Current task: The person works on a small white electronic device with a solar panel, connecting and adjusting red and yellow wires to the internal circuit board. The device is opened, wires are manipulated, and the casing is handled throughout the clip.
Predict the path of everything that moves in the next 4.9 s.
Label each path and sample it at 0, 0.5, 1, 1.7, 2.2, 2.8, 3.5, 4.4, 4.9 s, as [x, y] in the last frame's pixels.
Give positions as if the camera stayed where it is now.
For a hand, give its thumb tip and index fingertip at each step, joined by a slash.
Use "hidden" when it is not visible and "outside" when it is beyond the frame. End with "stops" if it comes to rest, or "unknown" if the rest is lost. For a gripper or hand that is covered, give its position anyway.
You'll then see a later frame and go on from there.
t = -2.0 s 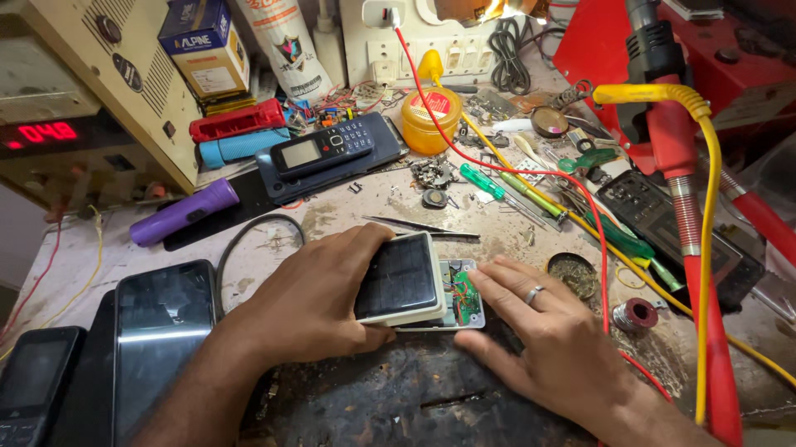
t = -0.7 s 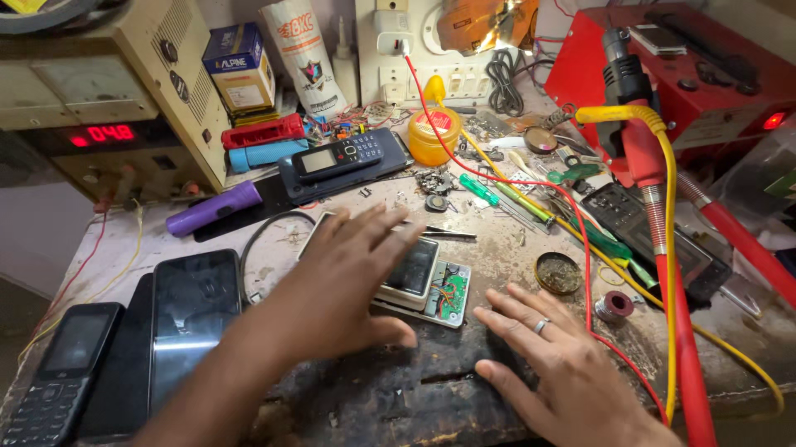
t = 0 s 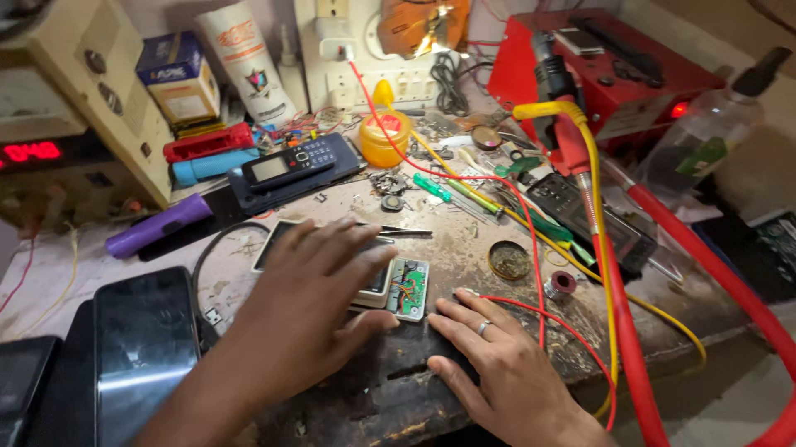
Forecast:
thin red wire: [21, 281] hidden hidden outside [276, 253] [288, 259] [284, 278] [272, 265] [264, 273]
thin yellow wire: [65, 293] hidden hidden outside [294, 255] [331, 267] [297, 267] [271, 267] [262, 274]
left hand: [388, 321]/[387, 245] [78, 230]/[60, 209] [123, 264]/[61, 257] [31, 324]/[53, 301] [314, 253]/[307, 205] [331, 307]/[309, 252] [117, 388]/[104, 357] [129, 221]/[119, 224] [133, 220]/[113, 214]
right hand: [435, 362]/[434, 317] [436, 330]/[446, 297] [440, 333]/[449, 297] [436, 342]/[441, 305] [383, 398]/[355, 366] [516, 301]/[501, 274] [479, 268]/[471, 244] [478, 278]/[453, 243] [471, 286]/[446, 257]

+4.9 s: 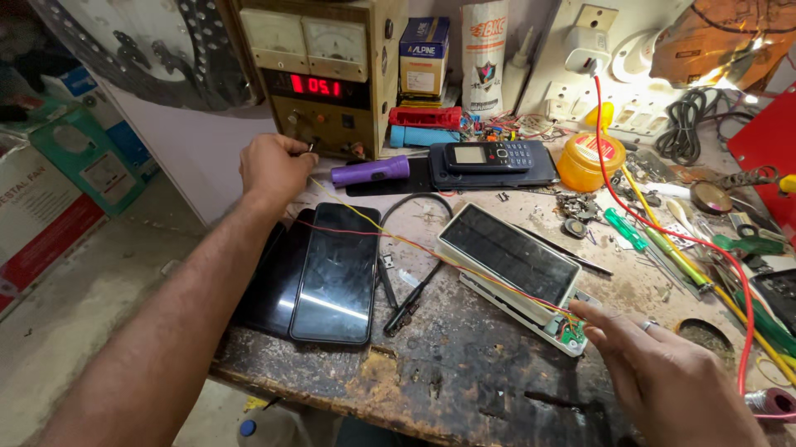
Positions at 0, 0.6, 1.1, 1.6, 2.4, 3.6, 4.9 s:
thin red wire: [404, 240] [400, 256] [398, 287] [401, 260] [393, 258] [327, 273] [306, 308]
thin yellow wire: [404, 240] [400, 256] [392, 286] [401, 260] [401, 259] [346, 283] [321, 300]
left hand: [314, 157]/[302, 147] [302, 154]/[298, 143] [309, 154]/[309, 149] [303, 157]/[302, 148] [328, 166]/[299, 157] [595, 304]/[573, 310] [543, 313]/[535, 312]
right hand: [593, 345]/[576, 302] [588, 353]/[572, 317] [585, 351]/[568, 316] [579, 348]/[563, 313] [579, 361]/[576, 325] [646, 351]/[635, 317] [610, 379]/[620, 362]

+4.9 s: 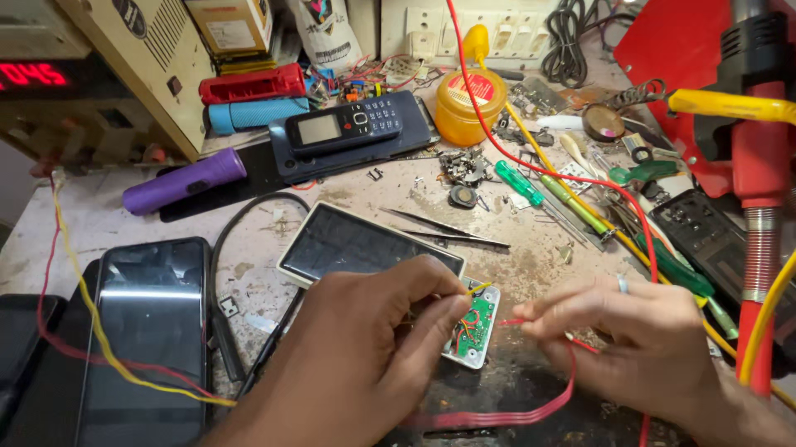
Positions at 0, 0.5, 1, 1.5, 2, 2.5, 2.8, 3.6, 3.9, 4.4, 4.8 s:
thin red wire: [174, 375] [182, 381] [82, 405] [112, 438] [159, 386] [164, 423] [167, 427] [171, 427] stops
thin yellow wire: [162, 386] [237, 343] [233, 359] [258, 307] [265, 307] [271, 310] [271, 313] [272, 313] [274, 313] [274, 317] [273, 325]
left hand: [453, 309]/[447, 306] [515, 352]/[523, 348] [497, 346]/[506, 341] [440, 308]/[466, 271] [461, 312]/[468, 296] [459, 363]/[458, 353] [451, 374]/[450, 370] [452, 365]/[447, 368] [452, 367]/[452, 362] [450, 371]/[453, 359] [458, 393]/[462, 341]
right hand: [539, 344]/[544, 327] [519, 349]/[536, 344] [534, 371]/[515, 328] [558, 388]/[553, 360] [550, 361]/[557, 345] [527, 364]/[520, 344] [524, 365]/[518, 349] [515, 360]/[503, 341] [513, 357]/[511, 343] [507, 360]/[495, 344] [504, 364]/[486, 341]

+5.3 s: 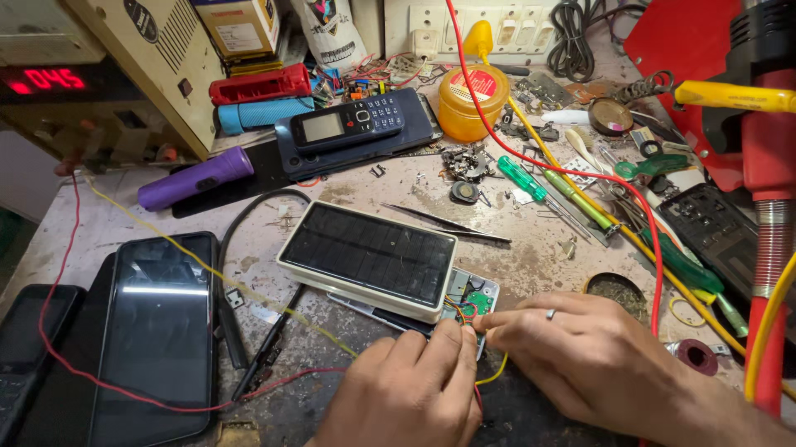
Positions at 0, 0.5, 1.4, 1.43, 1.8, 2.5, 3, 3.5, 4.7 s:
thin red wire: [184, 409] [185, 410] [185, 405] [184, 406] [190, 399] [204, 397] [209, 397] [220, 391] [253, 371]
thin yellow wire: [284, 310] [285, 308] [287, 303] [287, 302] [292, 289] [300, 286] [302, 287] [306, 282] [322, 264]
left hand: [464, 391]/[462, 333] [456, 388]/[461, 329] [453, 372]/[467, 322] [452, 374]/[467, 322] [460, 371]/[467, 325] [474, 364]/[476, 327] [482, 364]/[487, 322] [490, 359]/[490, 317] [503, 327]/[497, 314]
right hand: [508, 353]/[500, 336] [511, 342]/[502, 326] [514, 335]/[506, 321] [516, 333]/[509, 317] [525, 328]/[538, 313] [509, 304]/[510, 294] [509, 313]/[515, 301] [519, 312]/[521, 300] [528, 280]/[529, 266]

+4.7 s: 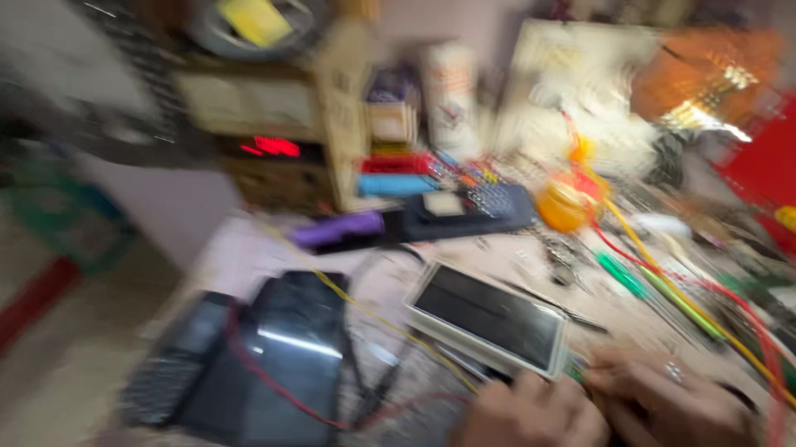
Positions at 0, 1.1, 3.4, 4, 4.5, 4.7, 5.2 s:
thin red wire: [311, 412] [290, 427] [285, 392] [285, 393] [285, 396] [286, 396] [285, 404]
thin yellow wire: [386, 320] [378, 336] [382, 319] stops
left hand: [571, 424]/[566, 408] [560, 445]/[565, 407] [587, 418]/[581, 405] [590, 420]/[585, 406] [586, 418]/[580, 404] [587, 419]/[579, 403] [583, 427]/[580, 406]
right hand: [598, 379]/[600, 363] [597, 394]/[585, 374] [611, 399]/[596, 373] [615, 406]/[594, 374] [618, 409]/[595, 376] [613, 410]/[593, 374] [611, 415]/[590, 376]

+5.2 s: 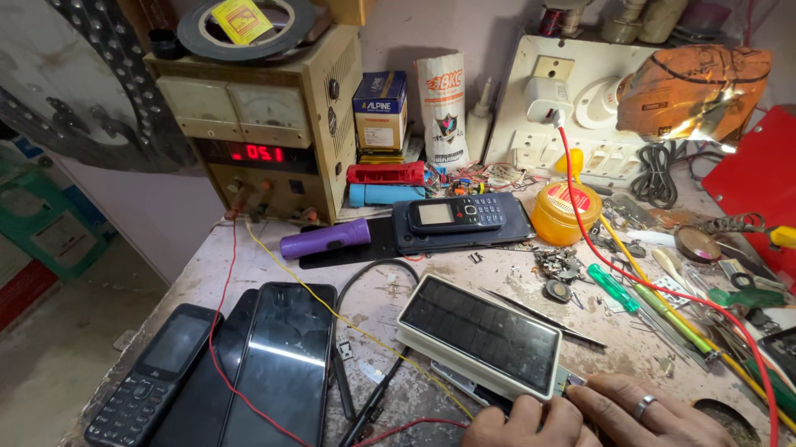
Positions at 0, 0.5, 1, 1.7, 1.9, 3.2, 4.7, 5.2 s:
thin red wire: [267, 421] [273, 426] [273, 429] [237, 422] [207, 406] [177, 374] [205, 408] [204, 405]
thin yellow wire: [366, 333] [363, 335] [361, 339] [354, 336] [349, 344] [350, 349] [361, 348] [363, 349]
left hand: [575, 443]/[571, 422] [572, 445]/[572, 426] outside/[573, 430] outside/[546, 441] outside/[544, 435] outside/[537, 429] outside/[545, 430] outside/[546, 430]
right hand: [601, 430]/[580, 390] [600, 435]/[580, 393] [606, 432]/[593, 398] [630, 417]/[613, 376] [633, 431]/[607, 407] [590, 440]/[574, 419] [591, 432]/[567, 405] [588, 427]/[576, 409]

